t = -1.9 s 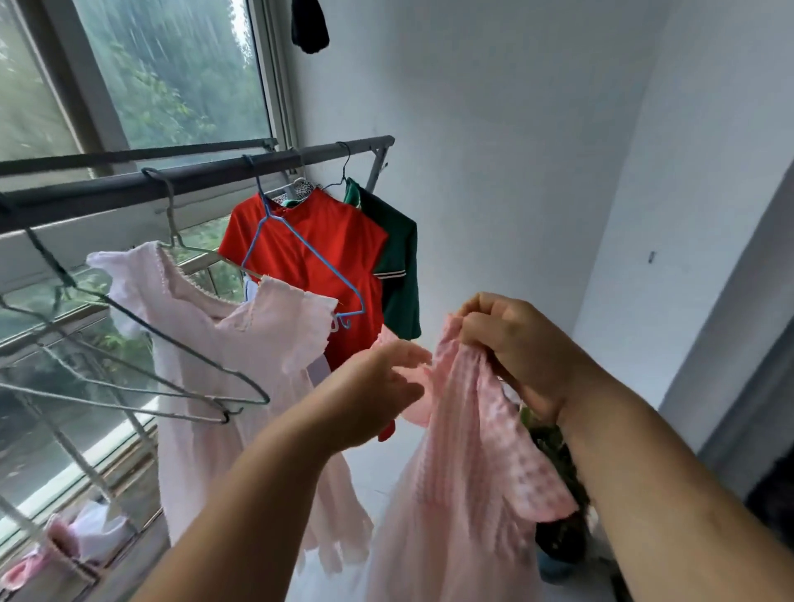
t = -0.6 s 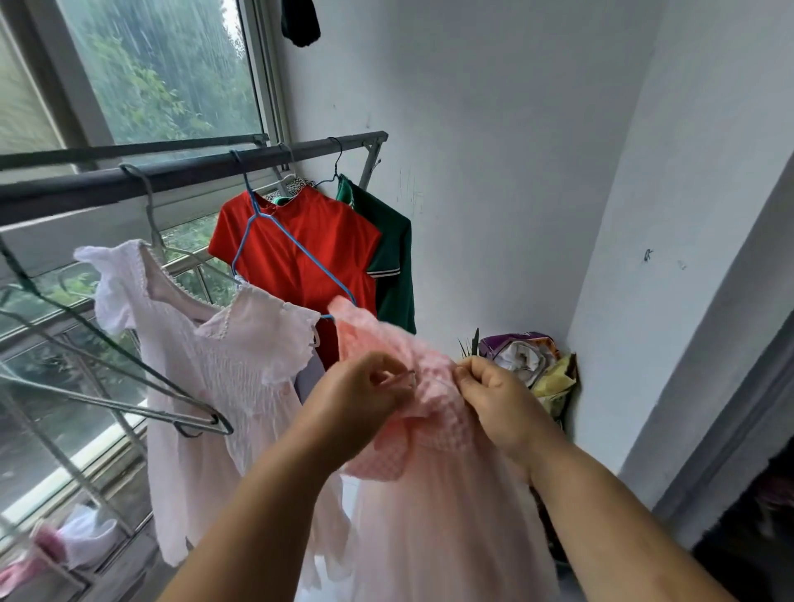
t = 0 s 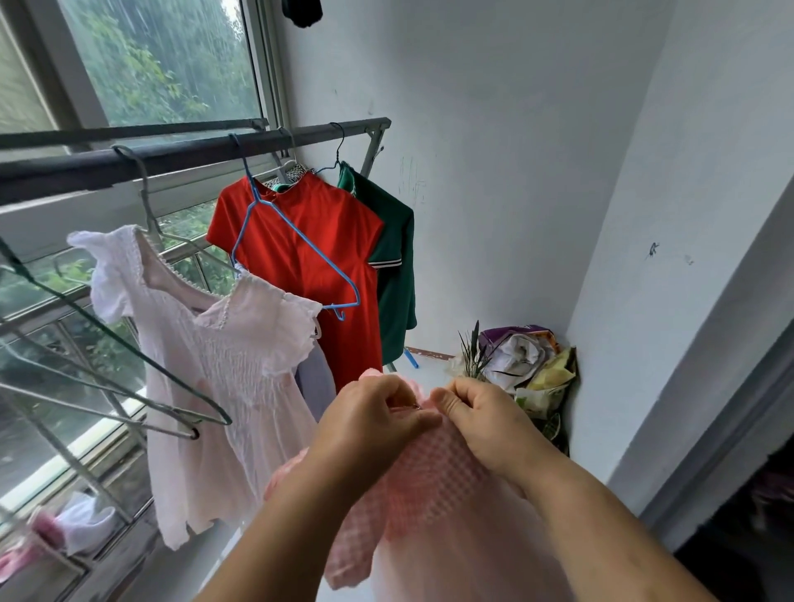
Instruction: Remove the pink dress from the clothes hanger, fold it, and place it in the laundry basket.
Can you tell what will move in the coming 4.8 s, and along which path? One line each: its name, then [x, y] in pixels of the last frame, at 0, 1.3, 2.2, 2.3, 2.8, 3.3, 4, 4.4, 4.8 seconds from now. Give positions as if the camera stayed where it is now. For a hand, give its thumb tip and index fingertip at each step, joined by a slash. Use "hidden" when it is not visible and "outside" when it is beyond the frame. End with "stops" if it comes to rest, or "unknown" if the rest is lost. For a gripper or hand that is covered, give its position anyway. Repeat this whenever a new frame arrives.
pink gingham dress: [434, 503] [439, 520] [429, 506] [430, 506] [411, 512] [405, 491] [477, 512] [465, 505] [461, 490]
left hand: [448, 410]/[417, 416] [457, 434]/[433, 432] [330, 388]/[324, 407] [328, 389]/[331, 405] [383, 360]/[395, 361] [330, 392]/[338, 333] [438, 409]/[426, 390] [428, 360]/[396, 360] [417, 335]/[399, 348]
right hand: [431, 385]/[436, 416] [432, 385]/[449, 419] [429, 393]/[457, 418] [440, 384]/[463, 411] [376, 448]/[400, 418] [458, 346]/[454, 362] [535, 350]/[549, 363] [541, 358]/[551, 356] [542, 339]/[543, 354]

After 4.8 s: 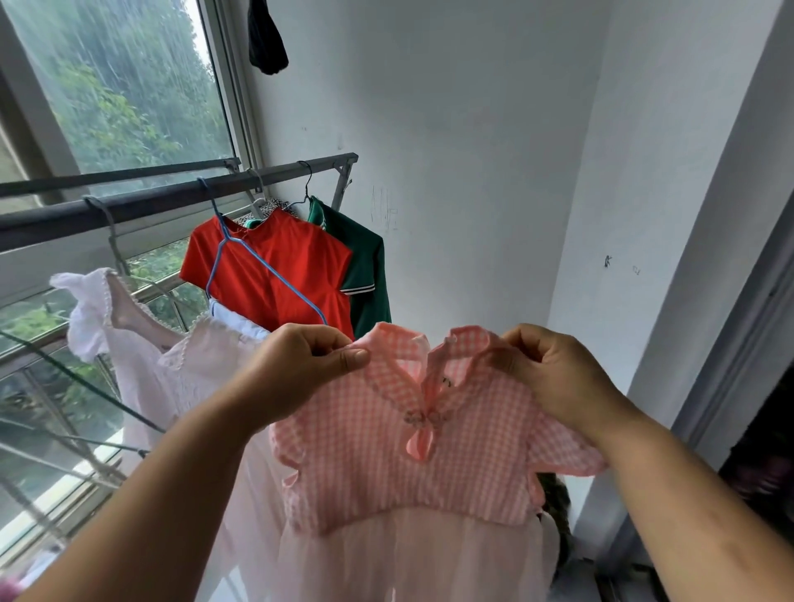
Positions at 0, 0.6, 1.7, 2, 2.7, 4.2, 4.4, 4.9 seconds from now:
pink gingham dress: [419, 496] [427, 482] [418, 469] [414, 465] [441, 480] [481, 540] [481, 539] outside
left hand: [372, 355]/[358, 369] [428, 333]/[398, 368] [433, 382]/[425, 362] [409, 369]/[425, 355] [406, 381]/[411, 367] [463, 483]/[470, 473] [460, 503]/[469, 494] outside
right hand: [484, 351]/[489, 365] [449, 328]/[458, 366] [424, 322]/[426, 344] [426, 379]/[445, 326] [430, 382]/[429, 369] [484, 483]/[482, 462] [483, 504]/[476, 482] outside/[449, 589]

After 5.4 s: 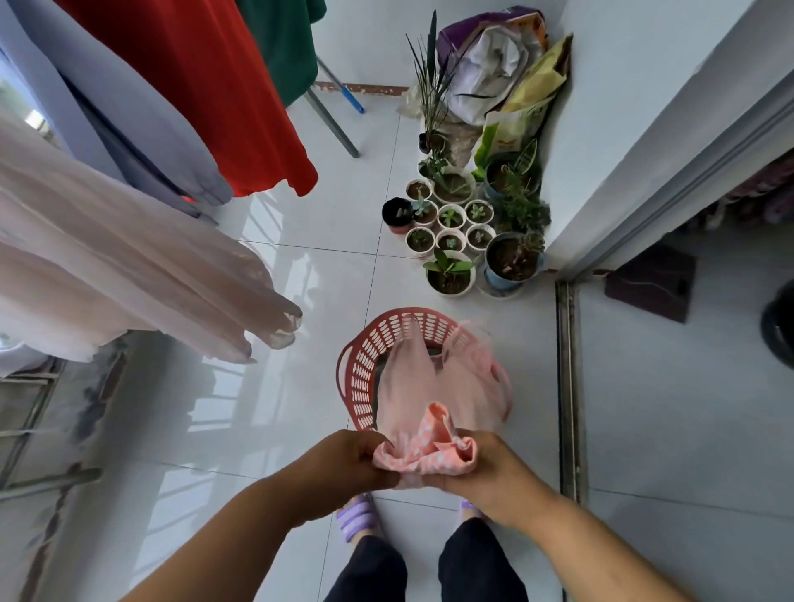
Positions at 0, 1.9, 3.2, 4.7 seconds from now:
pink gingham dress: [434, 410] [430, 418] [421, 425] [420, 399]
left hand: [406, 475]/[406, 467] [393, 417]/[400, 426] [405, 435]/[391, 434] [393, 426]/[403, 413]
right hand: [408, 477]/[404, 452] [430, 368]/[420, 361] [433, 475]/[418, 436] [428, 426]/[419, 420]

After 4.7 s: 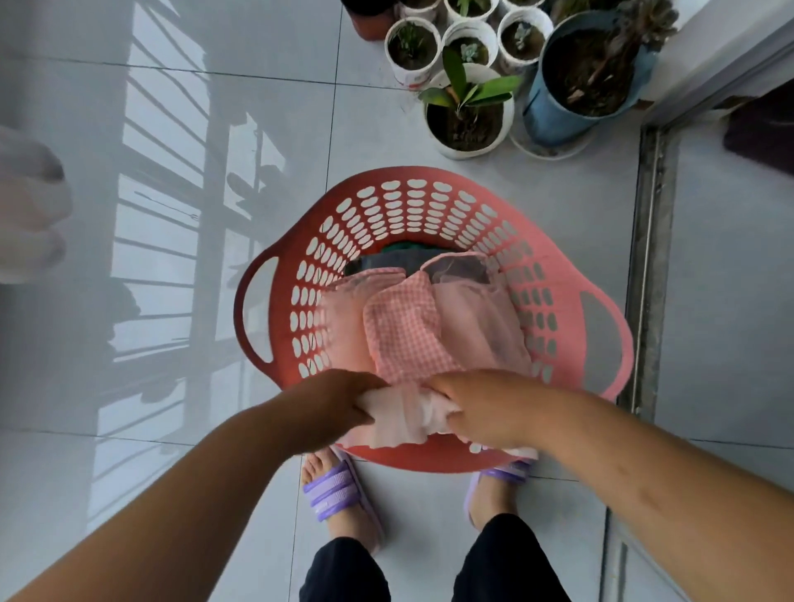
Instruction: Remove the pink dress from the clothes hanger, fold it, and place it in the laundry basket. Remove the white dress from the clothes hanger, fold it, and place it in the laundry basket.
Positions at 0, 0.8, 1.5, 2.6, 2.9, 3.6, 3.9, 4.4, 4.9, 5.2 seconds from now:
pink gingham dress: [422, 348] [396, 315] [411, 320] [433, 436] [433, 436] hidden hidden hidden hidden hidden
left hand: [370, 412]/[391, 379] [348, 251]/[336, 251] [385, 375]/[396, 322] unknown
right hand: [441, 412]/[422, 395] [444, 304]/[434, 252] [433, 348]/[438, 301] unknown

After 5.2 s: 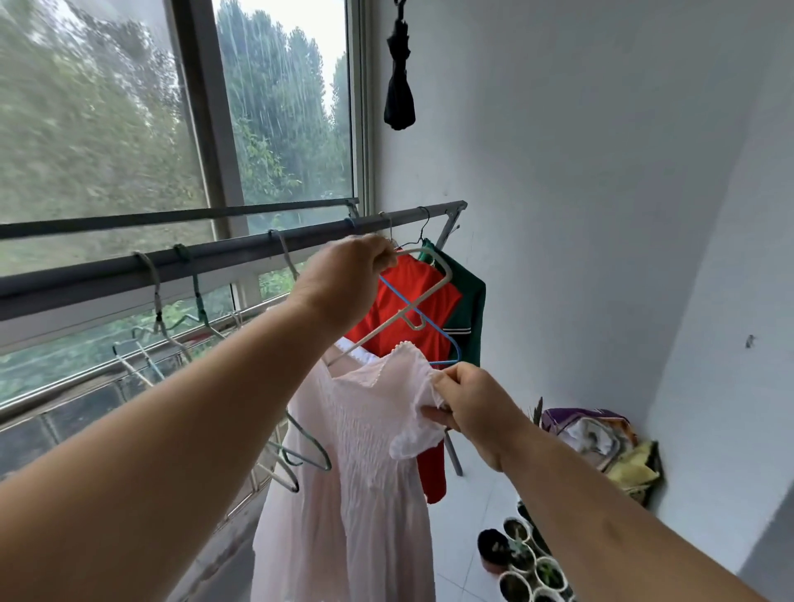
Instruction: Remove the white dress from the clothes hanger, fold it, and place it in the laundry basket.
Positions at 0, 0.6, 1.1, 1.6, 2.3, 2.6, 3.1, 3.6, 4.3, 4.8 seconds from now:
white dress with pearl collar: [360, 472] [378, 496] [431, 518] [510, 530] outside [559, 589] [519, 569] [547, 588] outside [625, 584]
off-white wire hanger: [378, 304] [370, 290] [378, 316] [298, 337] stops
left hand: [391, 251]/[392, 253] [367, 215]/[380, 222] [398, 262]/[400, 263] [472, 462]/[454, 435] [497, 467]/[490, 476] [493, 441]/[480, 447] [532, 418]/[508, 446] [490, 434]/[503, 410] outside/[555, 524] [549, 476]/[523, 487]
right hand: [435, 372]/[429, 387] [432, 395]/[425, 410] [455, 400]/[447, 413] [549, 359]/[557, 389] [619, 469]/[615, 442] [654, 507]/[624, 489] [621, 502]/[635, 496] [636, 446]/[630, 473] [650, 413]/[632, 446] [680, 406]/[658, 432]

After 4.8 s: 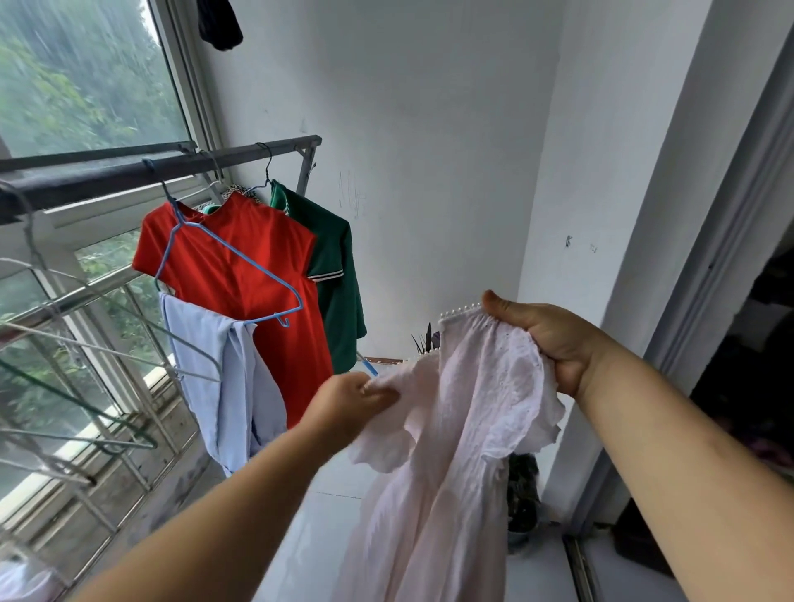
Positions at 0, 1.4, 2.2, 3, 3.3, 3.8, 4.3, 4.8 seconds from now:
white dress with pearl collar: [453, 459] [412, 455] [403, 480] [434, 508] [448, 516] [431, 531] [399, 565] [397, 578]
left hand: [397, 390]/[375, 406] [416, 343]/[416, 327] [365, 354]/[402, 329] [388, 410]/[421, 387] [415, 421]/[442, 402] [389, 466]/[413, 451] [341, 499]/[371, 485] [338, 513]/[367, 496]
right hand: [479, 300]/[470, 327] [397, 308]/[414, 297] [406, 376]/[417, 366] [433, 424]/[440, 410] [454, 431]/[460, 418] [424, 481]/[432, 466] [376, 511]/[384, 499] [373, 528]/[382, 512]

